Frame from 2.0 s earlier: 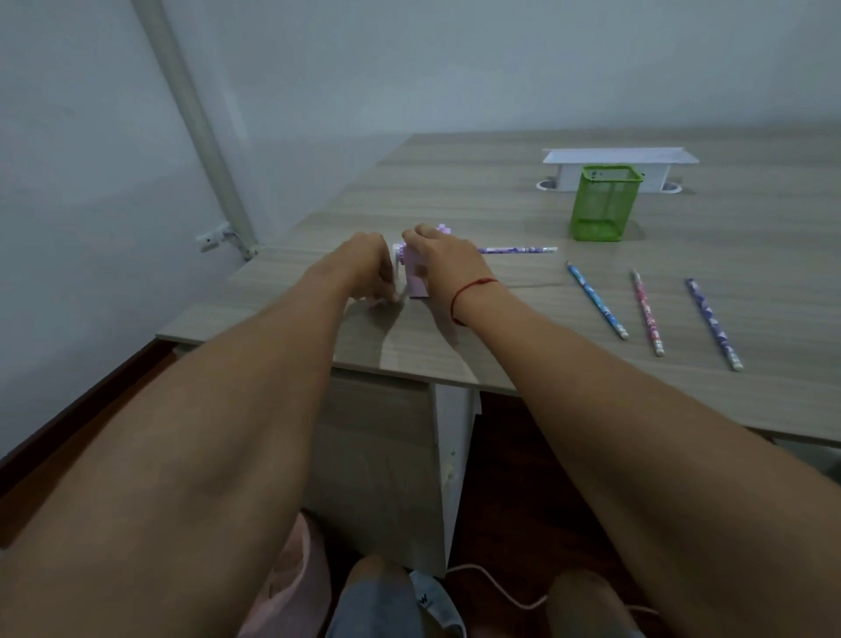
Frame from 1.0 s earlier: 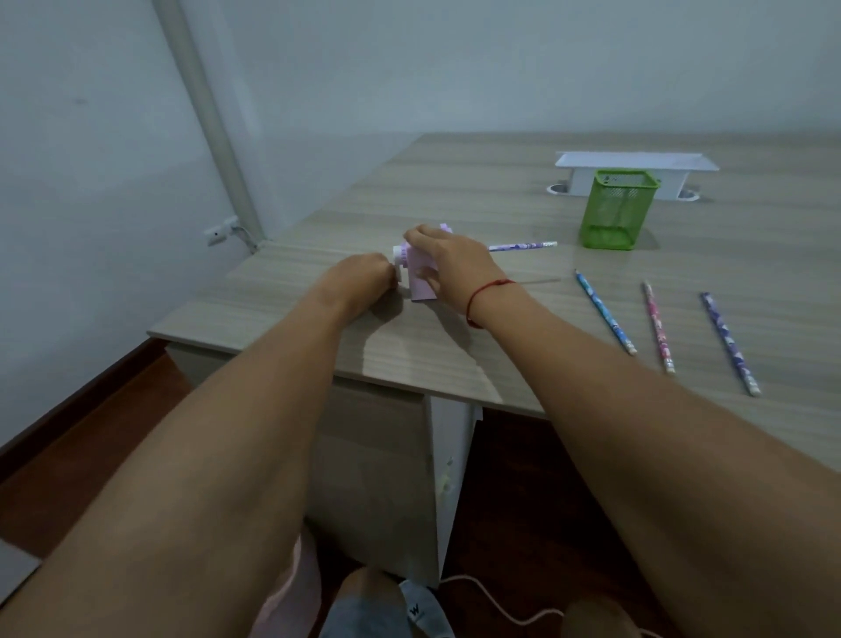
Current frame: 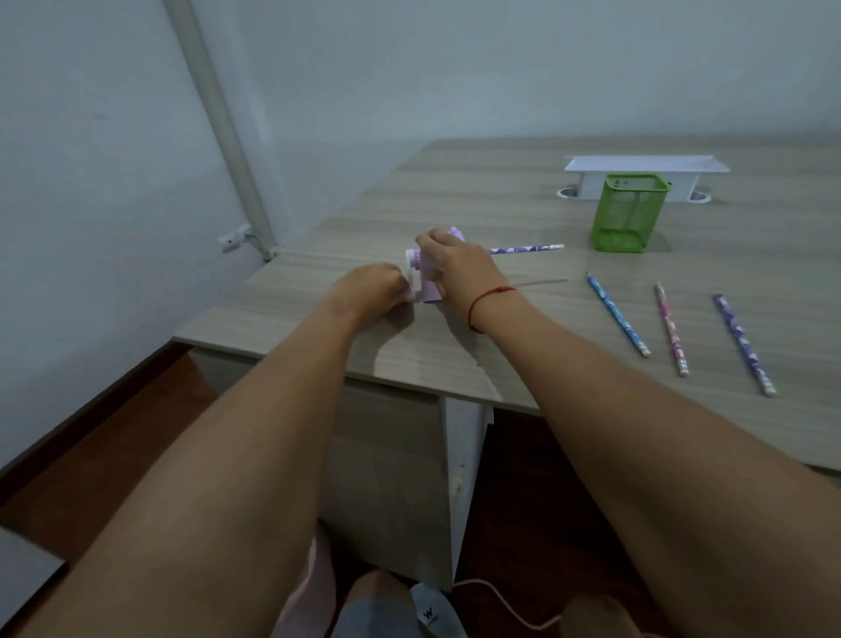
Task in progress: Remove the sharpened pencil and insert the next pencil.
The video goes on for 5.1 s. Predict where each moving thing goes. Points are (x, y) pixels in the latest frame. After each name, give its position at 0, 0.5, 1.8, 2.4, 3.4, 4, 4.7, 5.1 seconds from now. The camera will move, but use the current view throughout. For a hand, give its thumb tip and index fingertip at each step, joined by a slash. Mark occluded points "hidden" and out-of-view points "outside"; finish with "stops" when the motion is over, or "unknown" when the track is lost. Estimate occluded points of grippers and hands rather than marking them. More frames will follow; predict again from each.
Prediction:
lilac hand-crank pencil sharpener: (431, 270) (428, 264) (428, 261) (423, 261) (425, 257) (423, 260) stops
left hand: (406, 300)/(400, 300) (402, 239)/(385, 248) (399, 278)/(395, 276) (399, 237)/(377, 251) (399, 225)/(385, 232) (402, 280)/(395, 283) (398, 226)/(386, 226) (396, 237)/(382, 244)
right hand: (437, 271)/(422, 246) (423, 264)/(418, 240) (429, 266)/(420, 241) (425, 262)/(421, 245) (427, 252)/(418, 238) (426, 258)/(422, 238) (422, 248)/(414, 231) (420, 248)/(418, 235)

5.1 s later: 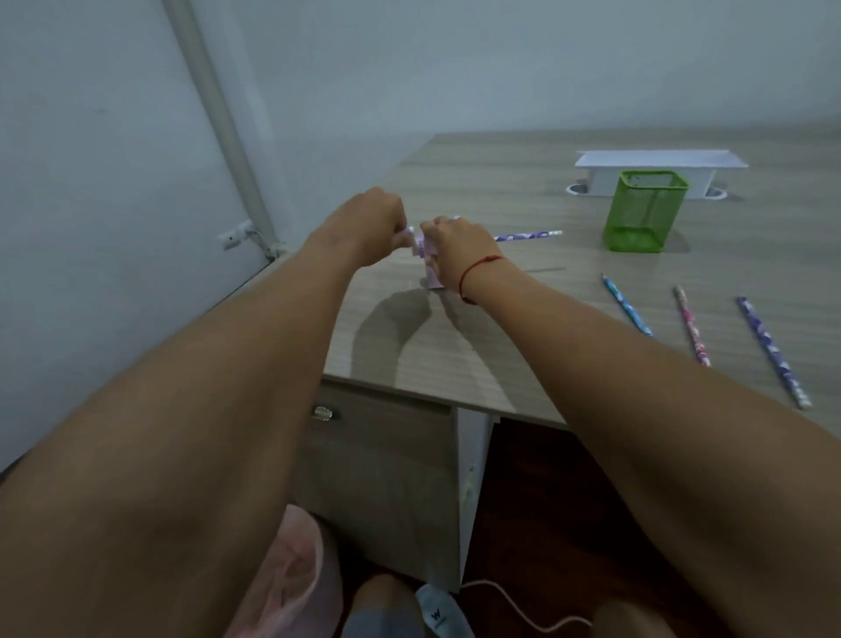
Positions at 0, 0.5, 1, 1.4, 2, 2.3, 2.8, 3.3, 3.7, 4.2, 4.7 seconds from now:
lilac hand-crank pencil sharpener: (431, 257) (435, 254) (431, 249) (434, 253) (437, 253) (432, 250) (435, 253) (434, 250) (430, 248) (433, 247) (440, 242)
left hand: (408, 236)/(393, 244) (411, 282)/(405, 285) (407, 211)/(390, 219) (410, 247)/(392, 255) (409, 266)/(403, 265) (409, 212)/(397, 217) (410, 278)/(400, 284) (405, 228)/(396, 228) (406, 210)/(392, 222) (413, 268)/(404, 270) (405, 260)/(402, 261)
right hand: (433, 248)/(430, 234) (437, 245)/(433, 224) (433, 236)/(430, 224) (435, 246)/(431, 231) (436, 237)/(431, 224) (431, 232)/(430, 226) (436, 234)/(431, 224) (435, 231)/(427, 220) (436, 232)/(429, 229) (438, 234)/(429, 225) (464, 223)/(457, 196)

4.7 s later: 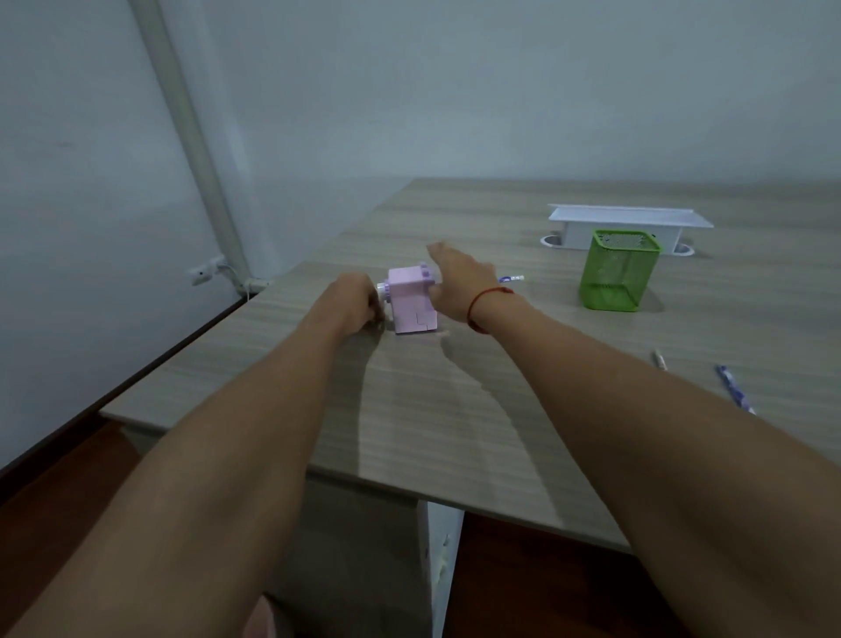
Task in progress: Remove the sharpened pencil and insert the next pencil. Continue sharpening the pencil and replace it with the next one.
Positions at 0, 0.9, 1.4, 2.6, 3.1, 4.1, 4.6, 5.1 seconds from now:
lilac hand-crank pencil sharpener: (411, 299) (441, 329) (427, 337) (464, 356) (434, 360) (424, 357) (425, 361) (412, 360)
purple patterned pencil: (503, 279) (540, 335) (561, 345) (643, 527) stops
pink patterned pencil: (660, 360) (660, 360) (660, 360) (658, 365) (532, 365) (503, 336) (524, 339) (524, 339)
left hand: (373, 317)/(371, 318) (448, 361)/(441, 304) (431, 368)/(424, 296) (484, 398)/(467, 319) (442, 394)/(432, 319) (442, 384)/(427, 308) (422, 408)/(371, 294) (368, 377)/(386, 374)
right hand: (435, 282)/(428, 253) (505, 312)/(491, 308) (549, 318)/(542, 311) (699, 378)/(692, 365) (549, 358)/(542, 356) (486, 331)/(473, 331) (445, 383)/(427, 298) (411, 365)/(408, 316)

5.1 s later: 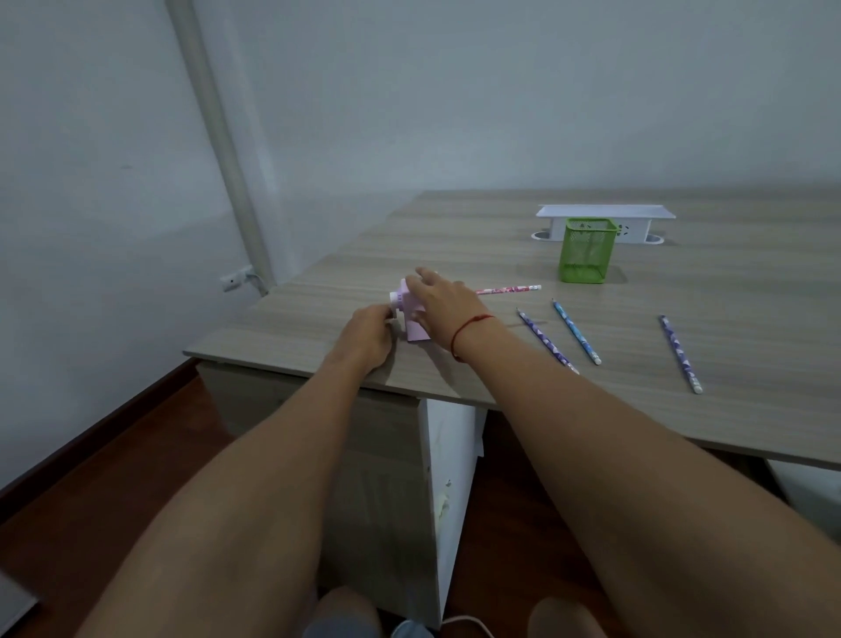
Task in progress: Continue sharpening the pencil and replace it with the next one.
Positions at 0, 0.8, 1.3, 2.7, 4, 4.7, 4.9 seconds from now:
lilac hand-crank pencil sharpener: (415, 310) (412, 306) (410, 304) (407, 295) stops
left hand: (382, 323)/(395, 324) (376, 277)/(381, 283) (372, 293)/(378, 297) (373, 291)/(375, 290) (387, 314)/(381, 322) (374, 262)/(376, 265) (375, 255)/(374, 265)
right hand: (414, 311)/(412, 276) (418, 312)/(415, 279) (415, 314)/(411, 283) (408, 287)/(408, 275) (413, 289)/(407, 269) (411, 287)/(408, 269) (407, 282)/(408, 269)

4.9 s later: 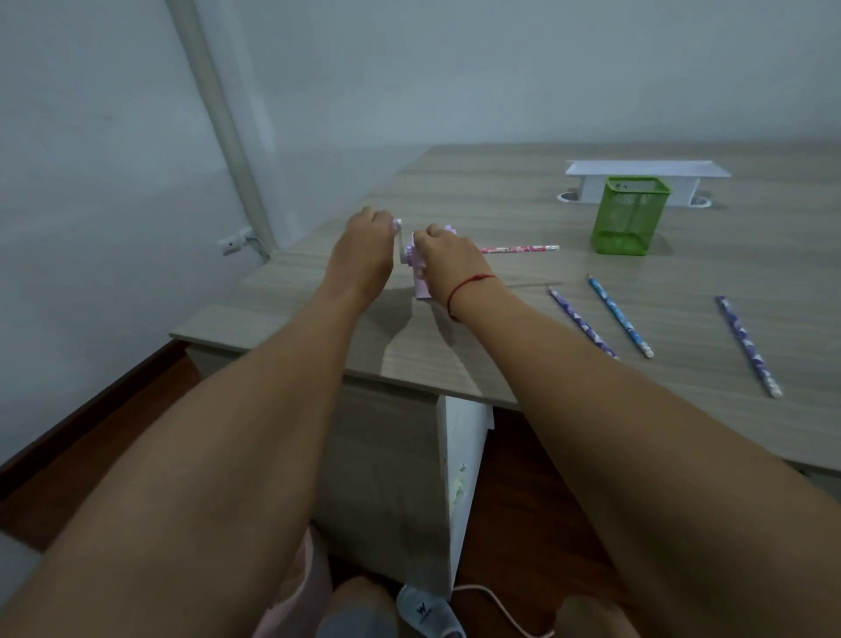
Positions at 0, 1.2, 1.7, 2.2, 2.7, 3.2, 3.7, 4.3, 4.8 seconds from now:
left hand: (386, 223)/(385, 235) (387, 224)/(384, 236) (397, 281)/(390, 292) (377, 249)/(384, 250) (387, 280)/(386, 283) (378, 238)/(382, 242) (391, 279)/(389, 291) (385, 219)/(382, 227) (392, 272)/(388, 280)

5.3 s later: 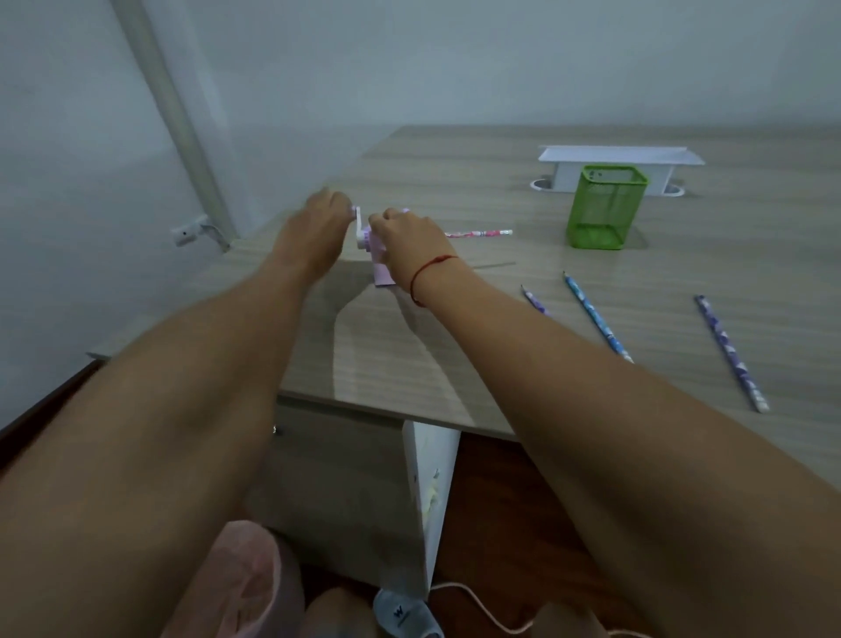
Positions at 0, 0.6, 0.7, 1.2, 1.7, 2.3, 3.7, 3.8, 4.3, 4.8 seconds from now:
lilac hand-crank pencil sharpener: (381, 251) (380, 252) (383, 252) (380, 247) (394, 273) (391, 270) (392, 268) (390, 263) (391, 257) (400, 259)
pink patterned pencil: (473, 234) (473, 234) (473, 234) (473, 234) (473, 234) (473, 234) (473, 234) (473, 234) (464, 251) (485, 261)
left hand: (338, 218)/(339, 215) (350, 262)/(345, 272) (351, 273)/(349, 280) (353, 267)/(350, 274) (363, 293)/(358, 295) (342, 216)/(342, 219) (361, 277)/(353, 279) (358, 274)/(349, 277) (367, 217)/(362, 198) (405, 234)/(396, 237)
right hand: (386, 241)/(382, 221) (381, 254)/(377, 223) (380, 253)/(378, 220) (379, 241)/(373, 216) (391, 260)/(392, 241) (386, 255)/(384, 236) (390, 256)/(381, 230) (392, 256)/(370, 212) (447, 238)/(434, 238) (457, 231)/(451, 227)

